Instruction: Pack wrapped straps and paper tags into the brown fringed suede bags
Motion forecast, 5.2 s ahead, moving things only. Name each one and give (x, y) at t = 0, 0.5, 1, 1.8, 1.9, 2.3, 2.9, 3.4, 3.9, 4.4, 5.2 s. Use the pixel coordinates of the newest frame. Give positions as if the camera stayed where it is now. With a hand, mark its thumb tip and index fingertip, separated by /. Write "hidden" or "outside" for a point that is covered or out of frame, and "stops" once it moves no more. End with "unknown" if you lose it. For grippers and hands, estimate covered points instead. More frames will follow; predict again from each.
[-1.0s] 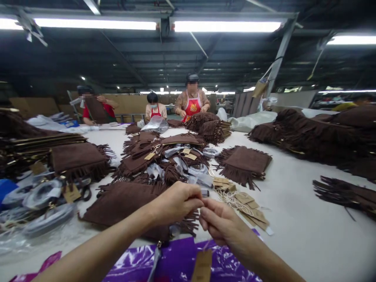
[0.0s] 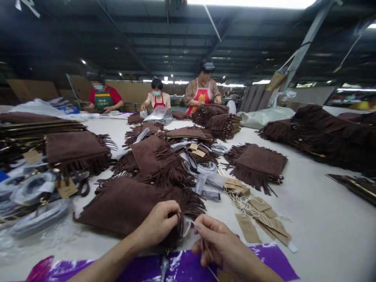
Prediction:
brown paper tag with string: (224, 277) (204, 269) (191, 247) (206, 235) (204, 231) (205, 232) (202, 235) (199, 238) (196, 242) (197, 239) (200, 235)
brown fringed suede bag: (129, 208) (128, 208) (127, 211) (124, 211) (125, 211) (124, 211) (123, 209) (123, 208) (123, 211) stops
left hand: (177, 219)/(178, 225) (168, 208)/(175, 210) (183, 218)/(185, 217) (183, 201)/(184, 211) (183, 201)/(184, 211) (185, 202)/(182, 211) (185, 203)/(182, 212) (175, 209)/(180, 207) (177, 212)/(180, 218) (172, 198)/(170, 205) (185, 211)/(184, 216)
right hand: (194, 222)/(195, 232) (192, 215)/(193, 221) (188, 200)/(190, 207) (192, 205)/(191, 216) (192, 206)/(191, 216) (189, 208)/(189, 218) (186, 208)/(189, 220) (186, 209)/(189, 222) (184, 208)/(190, 223) (187, 208)/(183, 213) (184, 202)/(185, 209)

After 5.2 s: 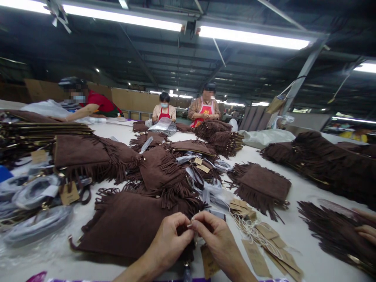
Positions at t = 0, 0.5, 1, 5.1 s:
brown fringed suede bag: (129, 225) (129, 225) (129, 225) (155, 161)
left hand: (193, 232)/(191, 238) (192, 236)/(190, 236) (190, 234)/(188, 232) (117, 112)/(114, 105)
right hand: (192, 221)/(192, 229) (204, 239)/(203, 239) (210, 261)/(200, 260) unknown

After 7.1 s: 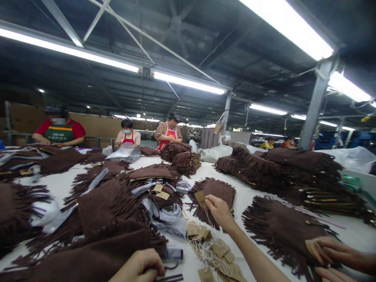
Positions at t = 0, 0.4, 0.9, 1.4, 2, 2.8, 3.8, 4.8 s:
brown paper tag with string: (201, 199) (199, 195) (222, 209) (199, 254) outside outside (197, 279) outside
right hand: (204, 201)/(201, 205) (200, 199)/(199, 199) (219, 212)/(224, 214) (203, 251)/(200, 227) outside outside outside outside

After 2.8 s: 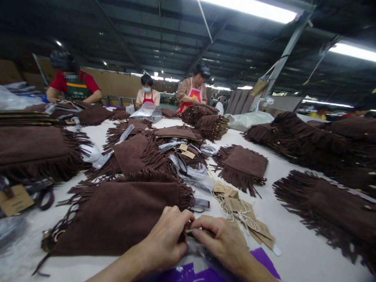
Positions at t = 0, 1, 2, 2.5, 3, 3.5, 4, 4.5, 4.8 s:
brown paper tag with string: (235, 233) (225, 226) (202, 229) (202, 224) (206, 218) (204, 217) (201, 222) (203, 223) (205, 197)
brown fringed suede bag: (120, 217) (121, 214) (117, 215) (118, 212) (119, 211) (119, 212) (121, 209) (117, 215) (103, 216)
left hand: (179, 247)/(193, 234) (173, 237)/(190, 219) (176, 250)/(191, 237) (173, 247)/(191, 232) (174, 241)/(190, 218) (176, 239)/(190, 216) (176, 239)/(190, 225) (184, 244)/(187, 246) (178, 215)/(176, 216)
right hand: (195, 234)/(192, 242) (194, 235)/(193, 246) (193, 246)/(197, 259) (195, 239)/(195, 251) (195, 236)/(195, 242) (192, 237)/(194, 242) (187, 251)/(188, 264) (196, 247)/(197, 259) (193, 230)/(194, 243)

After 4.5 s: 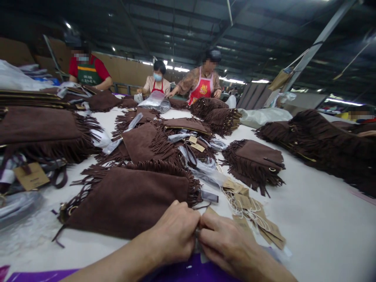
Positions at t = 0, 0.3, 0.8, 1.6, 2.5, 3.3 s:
brown paper tag with string: (211, 216) (218, 191) hidden hidden hidden hidden
brown fringed suede bag: (129, 201) (122, 200) (120, 199) (118, 200) (121, 205) (119, 206)
left hand: (192, 234)/(194, 236) (188, 206)/(185, 206) (185, 205)/(185, 199) (187, 216)/(184, 206) (186, 205)/(186, 192) (187, 212)/(186, 211)
right hand: (204, 238)/(204, 250) (204, 222)/(203, 235) (193, 209)/(192, 219) (191, 216)/(188, 223) (188, 212)/(189, 222) (198, 221)/(195, 222)

